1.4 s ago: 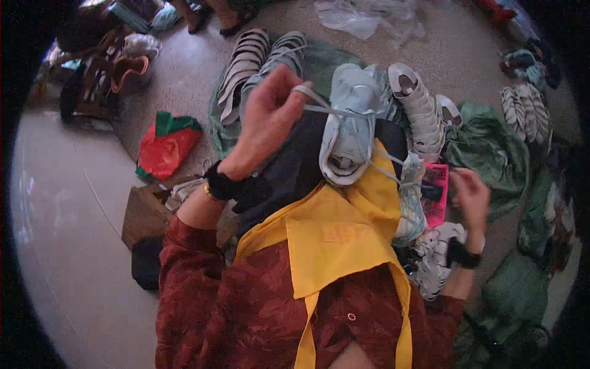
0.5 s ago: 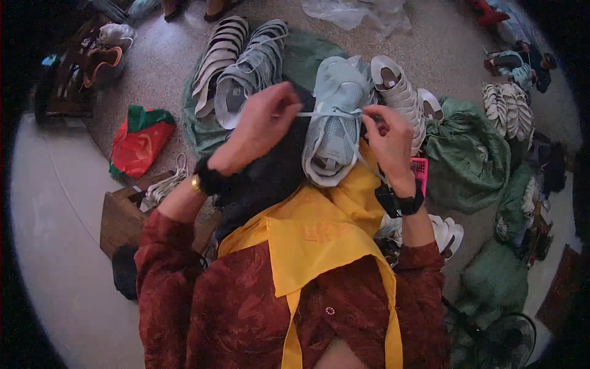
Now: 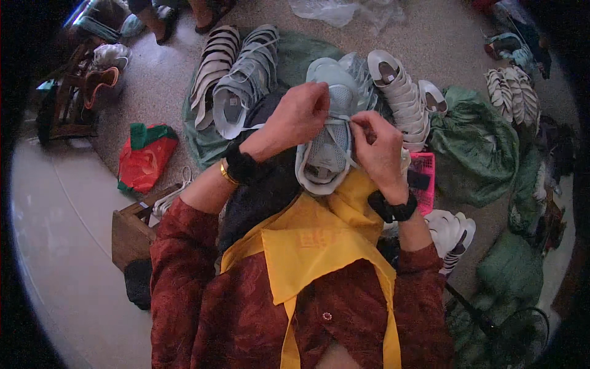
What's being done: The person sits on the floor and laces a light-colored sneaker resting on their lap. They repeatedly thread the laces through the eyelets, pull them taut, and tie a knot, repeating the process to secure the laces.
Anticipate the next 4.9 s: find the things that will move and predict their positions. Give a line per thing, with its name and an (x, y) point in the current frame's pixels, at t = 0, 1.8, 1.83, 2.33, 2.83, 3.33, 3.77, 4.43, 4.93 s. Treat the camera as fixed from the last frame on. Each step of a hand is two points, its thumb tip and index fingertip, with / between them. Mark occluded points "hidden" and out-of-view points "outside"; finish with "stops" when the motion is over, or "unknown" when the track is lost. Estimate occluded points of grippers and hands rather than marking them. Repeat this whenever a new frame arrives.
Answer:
left hand: (323, 109)/(320, 103) (299, 127)/(290, 121) (299, 127)/(291, 122) (326, 106)/(318, 97) (294, 118)/(290, 112) (241, 134)/(237, 130) (153, 131)/(152, 131) (111, 154)/(111, 153) (99, 134)/(96, 132)
right hand: (355, 125)/(357, 120) (362, 155)/(366, 155) (361, 155)/(365, 155) (341, 118)/(347, 113) (348, 128)/(352, 124) (405, 164)/(406, 160) (457, 198)/(456, 196) (461, 207)/(460, 204) (448, 197)/(447, 200)

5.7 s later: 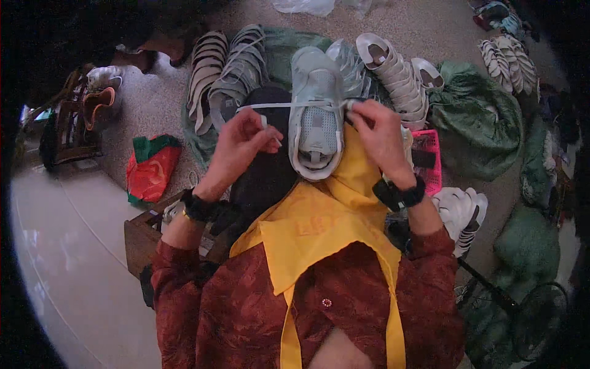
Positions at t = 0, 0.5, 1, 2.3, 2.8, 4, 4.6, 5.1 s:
left hand: (274, 131)/(265, 132) (285, 114)/(276, 115) (292, 102)/(281, 106) (304, 110)/(296, 104) (304, 115)/(298, 101) (300, 107)/(299, 99) (258, 103)/(256, 110) (154, 124)/(156, 135)
right hand: (353, 116)/(351, 109) (347, 110)/(345, 100) (339, 110)/(340, 105) (345, 120)/(340, 109) (341, 117)/(341, 110) (363, 116)/(365, 117) (406, 131)/(405, 137) (468, 189)/(468, 193)

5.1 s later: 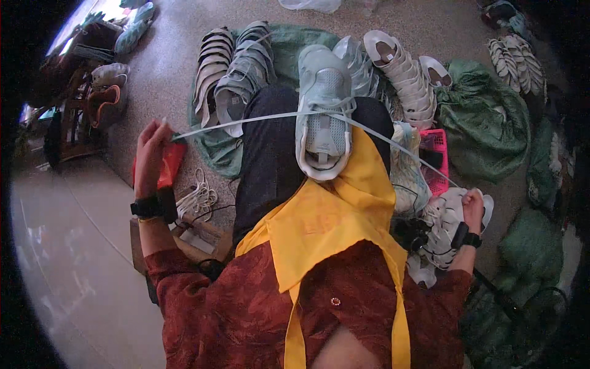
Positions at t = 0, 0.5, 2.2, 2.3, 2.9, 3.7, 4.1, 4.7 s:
left hand: (164, 122)/(166, 132) (135, 148)/(139, 149) (276, 114)/(270, 112) (274, 115)/(268, 113) (188, 134)/(184, 134) (138, 141)/(137, 143) (128, 106)/(128, 103) (273, 109)/(271, 113)
right hand: (478, 193)/(478, 196) (437, 146)/(437, 146) (365, 130)/(366, 127) (368, 132)/(369, 129) (456, 165)/(455, 161) (461, 174)/(461, 178) (490, 134)/(486, 128) (354, 113)/(351, 111)

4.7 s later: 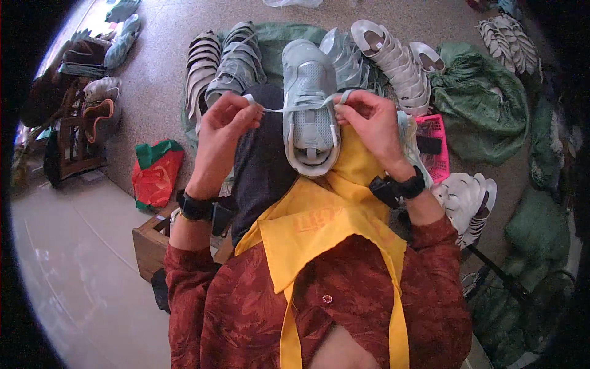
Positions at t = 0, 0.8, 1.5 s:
left hand: (257, 110)/(255, 114) (277, 111)/(273, 113) (289, 112)/(284, 112)
right hand: (340, 105)/(337, 103) (339, 114)/(344, 114) (342, 114)/(345, 112)

